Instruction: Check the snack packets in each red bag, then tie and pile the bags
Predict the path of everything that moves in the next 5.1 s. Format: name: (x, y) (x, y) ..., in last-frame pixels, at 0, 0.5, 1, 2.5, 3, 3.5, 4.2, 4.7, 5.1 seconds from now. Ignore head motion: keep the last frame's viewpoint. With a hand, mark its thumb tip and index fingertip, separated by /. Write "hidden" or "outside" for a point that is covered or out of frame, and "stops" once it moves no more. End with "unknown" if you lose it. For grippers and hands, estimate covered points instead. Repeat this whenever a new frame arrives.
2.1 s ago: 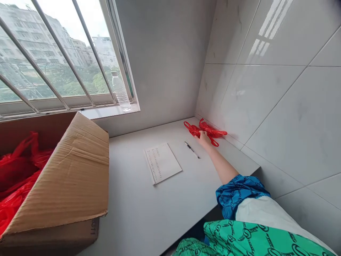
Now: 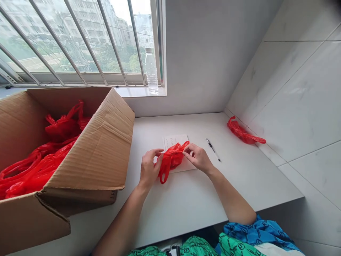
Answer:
red plastic bag of snacks: (173, 157) (172, 162) (174, 158) (185, 162) (181, 166) (180, 163) (180, 159) (180, 161) (181, 162)
left hand: (164, 156)/(164, 152) (167, 158)/(167, 157) (164, 157)/(161, 148) (181, 170)/(178, 176) (167, 169)/(170, 160) (166, 171)/(171, 158) (164, 159)/(169, 153) (164, 158)/(161, 148) (166, 160)/(168, 156)
right hand: (184, 153)/(186, 156) (177, 156)/(176, 157) (188, 150)/(189, 145) (187, 177)/(183, 155) (187, 169)/(185, 153) (189, 163)/(191, 160) (189, 160)/(190, 156) (193, 150)/(192, 153) (193, 151)/(193, 156)

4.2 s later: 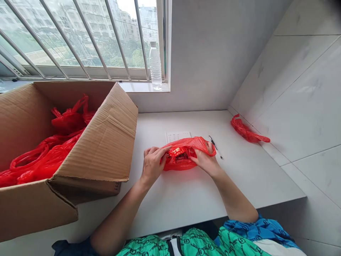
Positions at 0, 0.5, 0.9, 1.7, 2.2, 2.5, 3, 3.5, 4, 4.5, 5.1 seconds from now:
red snack packet with white label: hidden hidden hidden (181, 159) (179, 158) (180, 159) (179, 160) (189, 150) hidden hidden hidden
left hand: (165, 154)/(171, 149) (166, 152)/(164, 143) (167, 155)/(170, 151) (178, 162)/(176, 160) (170, 160)/(175, 153) (178, 165)/(178, 156) (179, 163)/(176, 164) (175, 164)/(175, 165) (175, 164)/(176, 165) (172, 162)/(172, 158) (159, 150)/(156, 149)
right hand: (191, 156)/(192, 152) (195, 146)/(194, 149) (195, 147)/(195, 152) (184, 153)/(183, 154) (184, 157)/(180, 152) (185, 157)/(181, 151) (182, 159)/(180, 162) (189, 147)/(190, 147) (197, 144)/(195, 151) (196, 161)/(191, 157) (209, 135)/(209, 136)

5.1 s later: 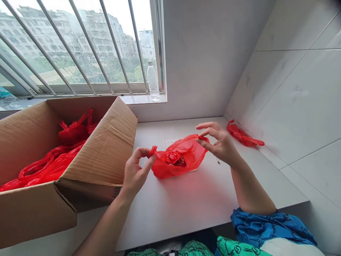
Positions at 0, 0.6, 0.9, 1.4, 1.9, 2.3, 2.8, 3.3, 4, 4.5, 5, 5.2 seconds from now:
red plastic bag of snacks: (178, 158) (184, 157) (184, 156) (182, 159) (180, 160) (179, 163) (176, 162) (179, 166) stops
left hand: (155, 156)/(152, 155) (160, 120)/(158, 116) (184, 137)/(180, 119) (172, 141)/(175, 133) (177, 145)/(177, 136) (170, 141)/(175, 138) (149, 150)/(149, 147) (176, 157)/(178, 147) (175, 161)/(176, 151) unknown
right hand: (199, 140)/(200, 141) (190, 128)/(193, 109) (179, 132)/(175, 131) (180, 134)/(178, 138) (178, 144)/(177, 143) (181, 152)/(179, 152) (207, 165)/(203, 156) (173, 164)/(174, 144) (173, 166)/(175, 151) stops

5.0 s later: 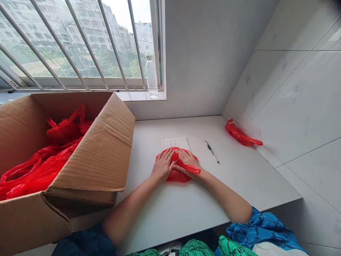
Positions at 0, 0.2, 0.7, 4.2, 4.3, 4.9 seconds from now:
right hand: (173, 166)/(174, 151) (173, 166)/(174, 151) (176, 164)/(173, 150) (190, 152)/(188, 152) (205, 141)/(202, 141) (230, 139)/(232, 136)

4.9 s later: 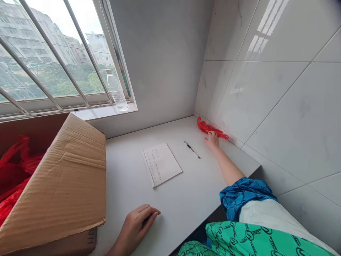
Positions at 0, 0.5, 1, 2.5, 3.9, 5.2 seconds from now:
red plastic bag of snacks: (210, 129) (164, 152) (163, 166) (157, 173) (161, 171) (164, 169)
left hand: (155, 214)/(159, 217) (151, 189)/(153, 183) (159, 173)/(160, 174) (150, 172)/(152, 172) (144, 181)/(147, 172) (154, 183)/(154, 172)
right hand: (205, 136)/(206, 133) (179, 142)/(178, 146) (166, 169)/(170, 169) (165, 164)/(166, 165) (172, 176)/(177, 172) (167, 180)/(157, 174)

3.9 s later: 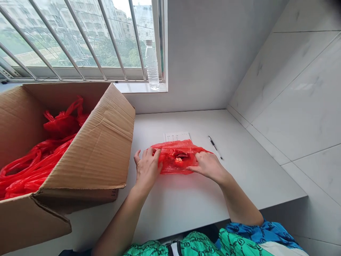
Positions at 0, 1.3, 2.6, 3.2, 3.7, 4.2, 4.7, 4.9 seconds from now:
dark snack packet with round gold print: hidden (179, 162) (178, 158) (173, 161) (186, 148) hidden hidden hidden
black snack packet with white print: hidden (170, 162) (170, 162) (170, 162) (170, 162) (170, 162) (179, 161) (179, 161)
left hand: (160, 160)/(164, 153) (169, 165)/(171, 155) (173, 159)/(173, 162) (169, 155)/(169, 160) (168, 156)/(169, 157) (171, 164)/(171, 158) (175, 160)/(174, 160) (175, 160)/(174, 156)
right hand: (187, 165)/(193, 163) (181, 167)/(173, 157) (181, 154)/(179, 154) (177, 160)/(177, 164) (188, 149)/(189, 154) (181, 157)/(179, 154) (182, 153)/(182, 158) (183, 153)/(183, 159)

